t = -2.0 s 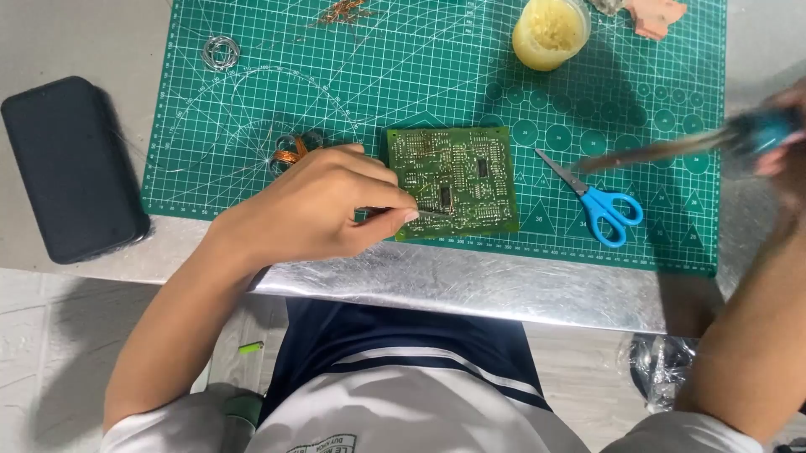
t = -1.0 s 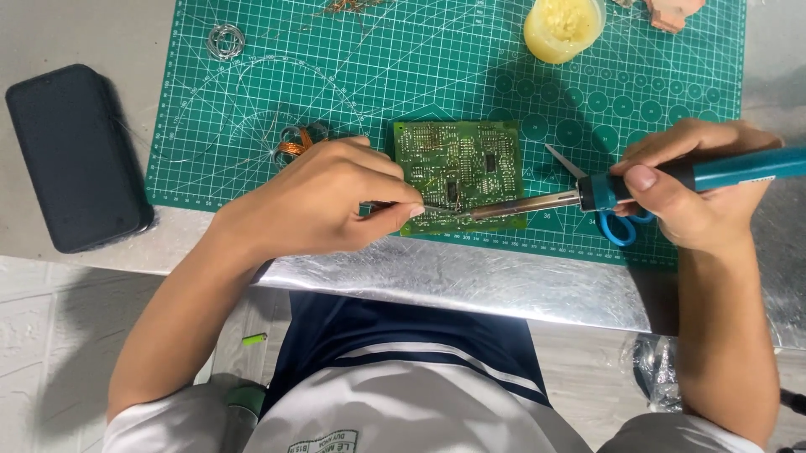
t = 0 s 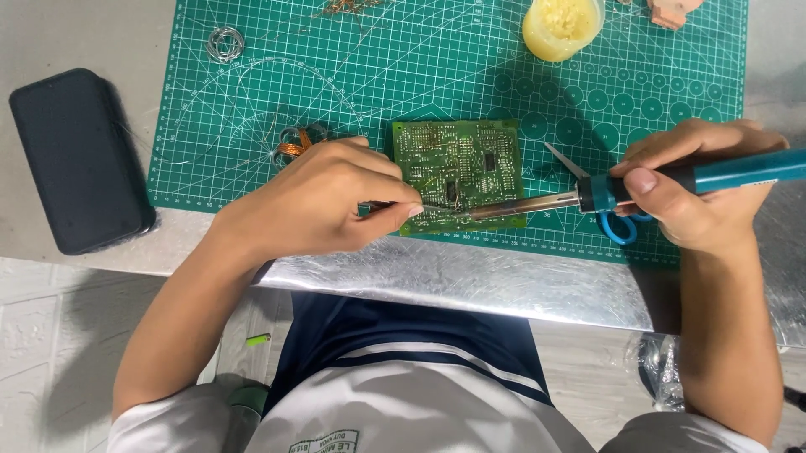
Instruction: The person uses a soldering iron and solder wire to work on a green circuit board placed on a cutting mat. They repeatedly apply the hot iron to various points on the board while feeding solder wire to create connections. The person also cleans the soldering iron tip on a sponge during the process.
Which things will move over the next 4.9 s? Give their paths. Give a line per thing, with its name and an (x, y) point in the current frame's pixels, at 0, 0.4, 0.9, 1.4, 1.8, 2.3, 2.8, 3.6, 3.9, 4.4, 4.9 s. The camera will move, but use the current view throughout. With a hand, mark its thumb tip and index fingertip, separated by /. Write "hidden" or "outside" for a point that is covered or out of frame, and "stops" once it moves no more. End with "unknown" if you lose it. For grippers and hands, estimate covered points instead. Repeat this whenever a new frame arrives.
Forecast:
right hand: (624, 165)/(624, 165) (629, 167)/(631, 167) (622, 167)/(622, 168) (626, 167)/(627, 169) (629, 169)/(631, 169) (642, 168)/(641, 169) (640, 170)/(639, 170) (626, 174)/(626, 171) (629, 176)/(629, 173) (633, 177)/(632, 174) (636, 180)/(638, 173)

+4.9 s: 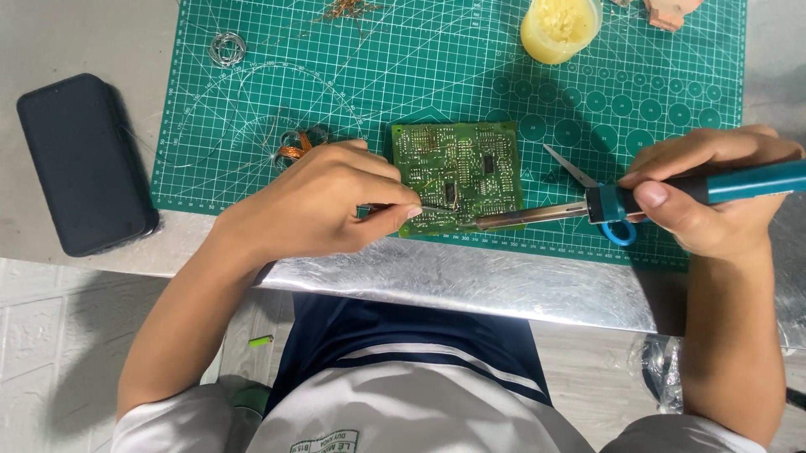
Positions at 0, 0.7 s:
teal-handled soldering iron: (606, 204) (632, 194)
right hand: (634, 181)/(636, 174) (668, 168)/(667, 164)

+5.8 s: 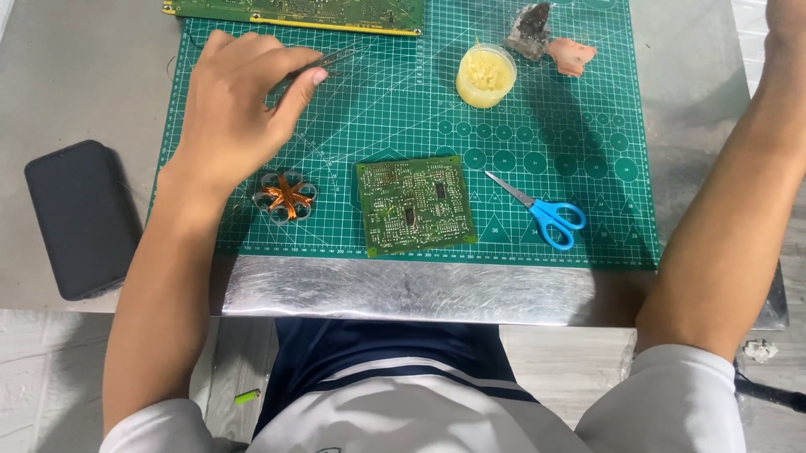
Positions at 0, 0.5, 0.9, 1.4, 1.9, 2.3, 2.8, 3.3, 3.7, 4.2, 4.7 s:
teal-handled soldering iron: hidden hidden hidden (645, 12) (642, 14) (642, 15) (645, 24) (651, 33) (655, 34) (670, 27) (647, 27)

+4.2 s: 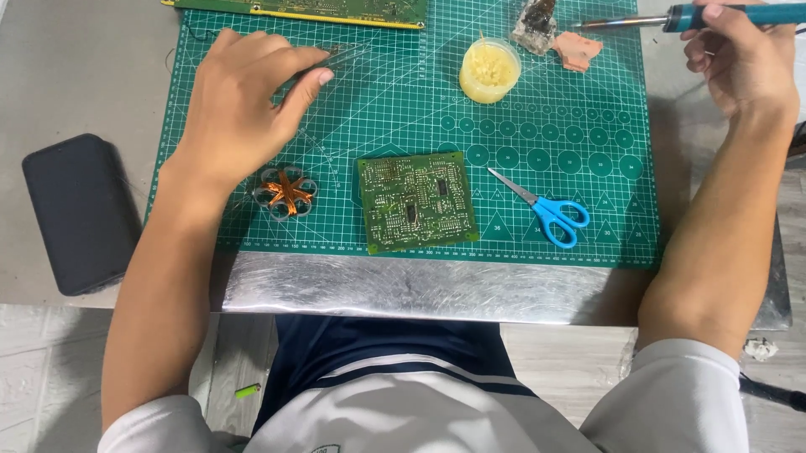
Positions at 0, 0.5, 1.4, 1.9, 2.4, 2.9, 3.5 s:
teal-handled soldering iron: (680, 18) (657, 17) (657, 8) (651, 9) (652, 15) (654, 16) (675, 9)
right hand: (704, 11)/(710, 10) (679, 14)/(692, 15) outside outside/(682, 13) (678, 5)/(693, 11) (675, 6)/(697, 18) outside/(726, 2)

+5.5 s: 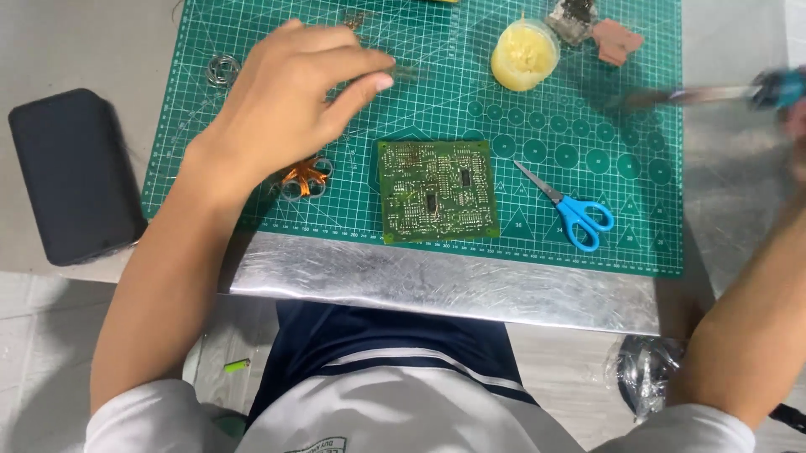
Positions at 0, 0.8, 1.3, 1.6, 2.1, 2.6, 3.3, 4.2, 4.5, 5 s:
teal-handled soldering iron: (776, 89) (606, 149) (602, 152) (605, 155) (618, 156) (613, 162) stops
metal tweezers: (388, 72) (432, 145) (427, 149) (424, 150) (427, 147) (444, 156) stops
left hand: (384, 82)/(392, 65) (431, 148)/(424, 145) (426, 152)/(412, 148) (423, 152)/(410, 148) (428, 152)/(415, 146) (443, 157)/(434, 155) (445, 161)/(436, 159) stops
right hand: (792, 98)/(776, 85) (637, 115)/(639, 127) (630, 119)/(635, 132) (633, 124)/(636, 134) (651, 122)/(651, 135) (642, 130)/(644, 141) stops

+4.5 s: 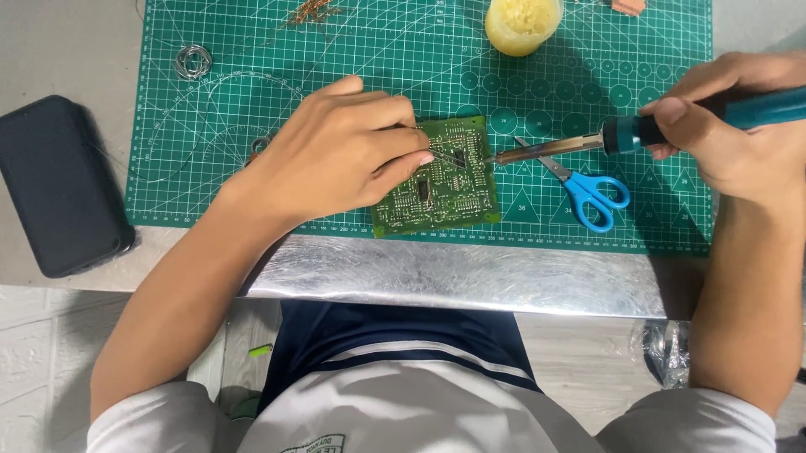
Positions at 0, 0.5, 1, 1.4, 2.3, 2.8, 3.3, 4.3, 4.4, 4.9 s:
metal tweezers: (429, 150) (430, 150) (429, 150) (437, 151) (450, 159) stops
left hand: (428, 152)/(416, 153) (426, 151)/(418, 152) (426, 151)/(418, 152) (436, 153)/(425, 150) (447, 158)/(427, 163) (450, 154)/(428, 161) stops
right hand: (653, 99)/(656, 110) (653, 100)/(657, 110) (660, 103)/(666, 111) (657, 105)/(663, 116) (665, 105)/(671, 109) (669, 105)/(674, 107) (664, 102)/(671, 112) stops

